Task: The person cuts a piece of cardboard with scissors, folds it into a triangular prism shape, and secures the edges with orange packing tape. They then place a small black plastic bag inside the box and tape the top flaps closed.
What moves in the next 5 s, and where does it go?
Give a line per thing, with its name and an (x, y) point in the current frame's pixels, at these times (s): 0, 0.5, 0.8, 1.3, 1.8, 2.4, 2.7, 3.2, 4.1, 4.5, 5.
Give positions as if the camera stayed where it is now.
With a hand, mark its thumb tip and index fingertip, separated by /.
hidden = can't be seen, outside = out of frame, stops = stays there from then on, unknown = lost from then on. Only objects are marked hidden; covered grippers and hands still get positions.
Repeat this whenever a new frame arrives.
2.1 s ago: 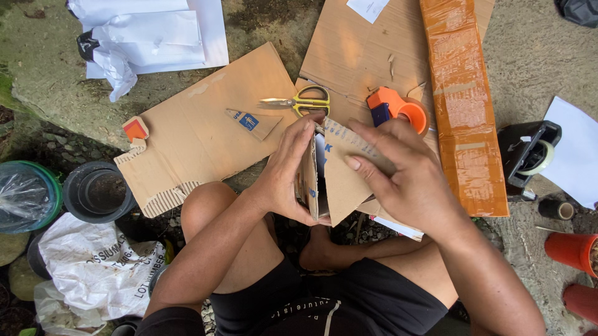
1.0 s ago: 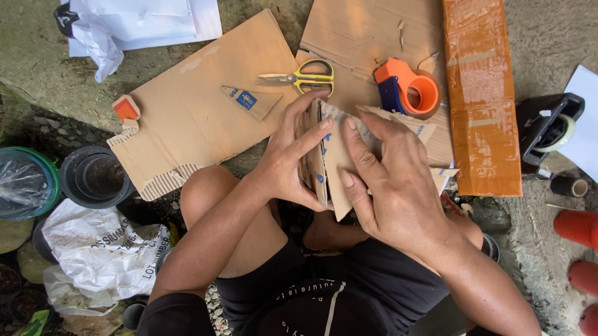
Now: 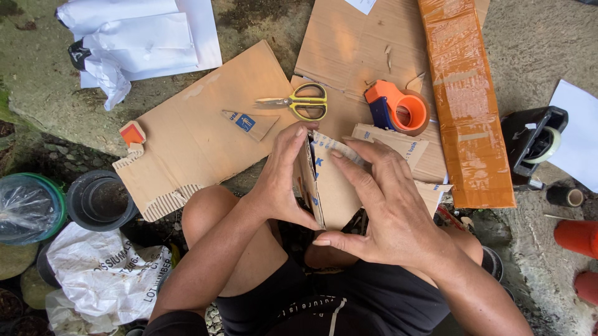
triangular cardboard lid: (340, 182) (332, 185) (330, 189) (339, 184) (352, 184) (350, 186) (348, 185) (355, 190) (377, 180) (354, 211) (364, 167)
triangular cardboard box: (307, 182) (308, 182) (307, 184) (326, 196) (325, 188) (316, 186) (312, 184) (315, 183) (318, 177) stops
left hand: (333, 225)/(303, 129) (332, 230)/(308, 134) (330, 232)/(320, 148) (327, 219)/(319, 148) (332, 220)/(317, 141) (332, 219)/(306, 128) (330, 219)/(308, 128) (334, 221)/(307, 130) (330, 246)/(302, 141) (327, 194)/(314, 144) (333, 214)/(310, 167)
right hand: (316, 243)/(334, 154) (322, 235)/(325, 154) (318, 233)/(325, 152) (374, 196)/(385, 158) (383, 189)/(395, 170) (335, 160)/(327, 142) (337, 213)/(340, 160) (362, 229)/(344, 176) (371, 224)/(383, 152) (371, 247)/(352, 193) (391, 174)/(392, 146)

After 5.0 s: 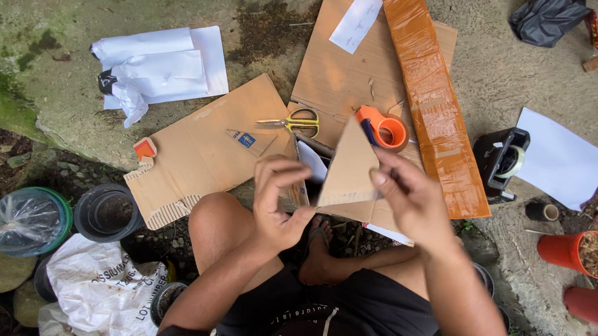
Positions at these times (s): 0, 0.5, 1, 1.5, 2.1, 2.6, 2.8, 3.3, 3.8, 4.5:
triangular cardboard lid: (351, 173) (328, 172) (324, 175) (320, 180) (318, 184) (319, 189) (319, 192) (327, 197) stops
triangular cardboard box: (310, 173) (303, 187) (301, 182) (300, 188) (305, 190) (308, 201) (312, 203) (350, 151) stops
left hand: (324, 207)/(304, 167) (336, 233)/(296, 135) (336, 208)/(301, 139) (334, 242)/(308, 151) (327, 214)/(304, 152) (322, 219)/(312, 153) (320, 220)/(314, 157) (318, 225)/(315, 166) stops
right hand: (374, 177)/(374, 155) (350, 166)/(349, 155) (339, 188)/(340, 157) (339, 218)/(332, 181) (353, 195)/(355, 170) (350, 194)/(352, 174) (349, 197)/(352, 177) (350, 210)/(357, 185) stops

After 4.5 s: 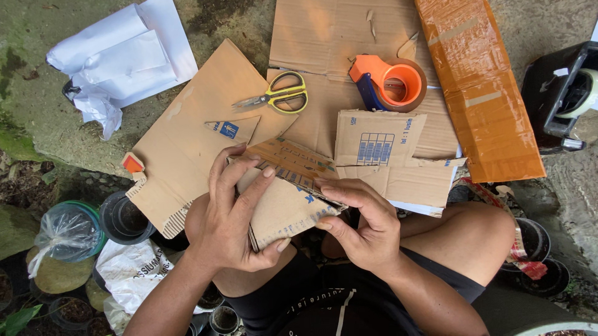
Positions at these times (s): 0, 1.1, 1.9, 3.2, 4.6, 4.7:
triangular cardboard lid: (288, 210) (274, 206) (283, 203) (276, 211) (280, 206) (284, 208)
triangular cardboard box: (294, 163) (280, 165) (293, 161) (256, 218) (318, 214) (324, 199)
left hand: (285, 237)/(270, 172) (290, 279)/(234, 158) (288, 231)/(271, 165) (262, 181)/(266, 159) (279, 195)/(264, 149) (275, 195)/(261, 150)
right hand: (319, 224)/(324, 191) (324, 210)/(324, 191) (320, 209)/(329, 185) (302, 218)/(300, 195) (296, 214)/(294, 189) (303, 227)/(316, 179)

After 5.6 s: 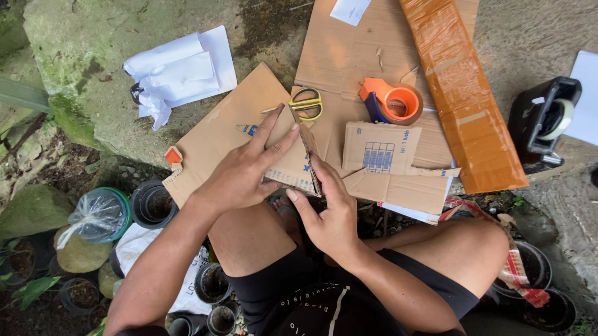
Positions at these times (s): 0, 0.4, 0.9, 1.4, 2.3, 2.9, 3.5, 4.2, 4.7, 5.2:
triangular cardboard lid: (292, 159) (296, 160) (282, 165) (291, 157) (301, 149) (296, 144) (296, 144) (289, 148) (287, 148) (283, 151)
triangular cardboard box: (309, 154) (313, 148) (307, 160) (314, 161) (301, 173) (294, 173) (294, 173) (285, 157) stops
cardboard scrap with blue grid print: (378, 157) (378, 157) (382, 155) (400, 162) (367, 179) stops
left hand: (280, 185)/(300, 124) (281, 185)/(299, 118) (262, 187)/(283, 125) (273, 186)/(292, 123) (291, 185)/(305, 110) (266, 195)/(254, 107) (272, 194)/(255, 94) (312, 178)/(266, 127) (329, 199)/(263, 138) (302, 167)/(272, 108)
right hand: (293, 190)/(313, 156) (302, 189)/(314, 159) (321, 203)/(325, 156) (343, 188)/(353, 151) (307, 188)/(315, 152) (339, 188)/(359, 147) (301, 192)/(304, 155) (315, 178)/(288, 157) (326, 177)/(296, 150) (330, 181)/(294, 157)

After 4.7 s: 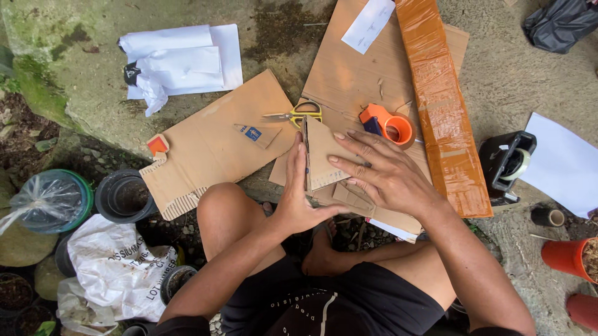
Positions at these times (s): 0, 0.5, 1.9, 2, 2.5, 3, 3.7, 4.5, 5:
triangular cardboard lid: (324, 157) (328, 158) (328, 166) (329, 166) (341, 156) stops
triangular cardboard box: (305, 163) (312, 163) (303, 159) (302, 160) (310, 175) stops
orange and blue tape dispenser: (387, 126) (387, 126) (387, 126) (387, 126) (385, 128) (422, 137) (368, 279) (374, 253) (379, 259)
left hand: (344, 209)/(298, 145) (331, 176)/(307, 119) (314, 156)/(292, 124) (314, 157)/(289, 122) (295, 165)/(269, 129) (269, 196)/(273, 172) (334, 238)/(336, 262) (320, 114)/(307, 120) (311, 98)/(299, 101)
right hand: (349, 188)/(330, 160) (352, 191)/(329, 165) (335, 179)/(335, 169) (334, 183)/(335, 170) (377, 142)/(392, 130) (417, 154)/(427, 155) (365, 323)/(383, 289) (367, 283)/(381, 260) (375, 285)/(387, 266)

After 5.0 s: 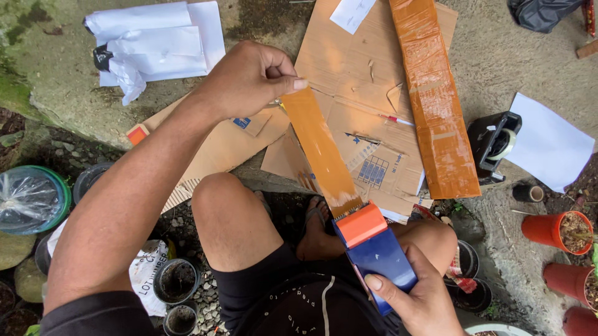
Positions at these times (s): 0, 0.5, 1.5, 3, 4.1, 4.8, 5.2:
triangular cardboard lid: (350, 152) (350, 152) (350, 152) (349, 166) (330, 154) (337, 162) (324, 160)
triangular cardboard box: (305, 173) (305, 173) (305, 173) (335, 183) (313, 182) (319, 188) (310, 179)
orange and blue tape dispenser: (374, 250) (363, 241) (349, 224) (358, 231) (355, 226) (359, 232) (357, 257)
left hand: (303, 84)/(289, 87) (302, 94)/(290, 95) (285, 125)/(278, 106) (331, 193)/(350, 124) (326, 158)/(314, 120) (339, 165)/(342, 104) (335, 235)/(329, 246)
right hand: (371, 279)/(382, 257) (362, 263)/(368, 242) (353, 231)/(353, 226) (357, 218)/(351, 220) (383, 250)/(366, 207) (369, 248)/(367, 231) (359, 274)/(375, 258)

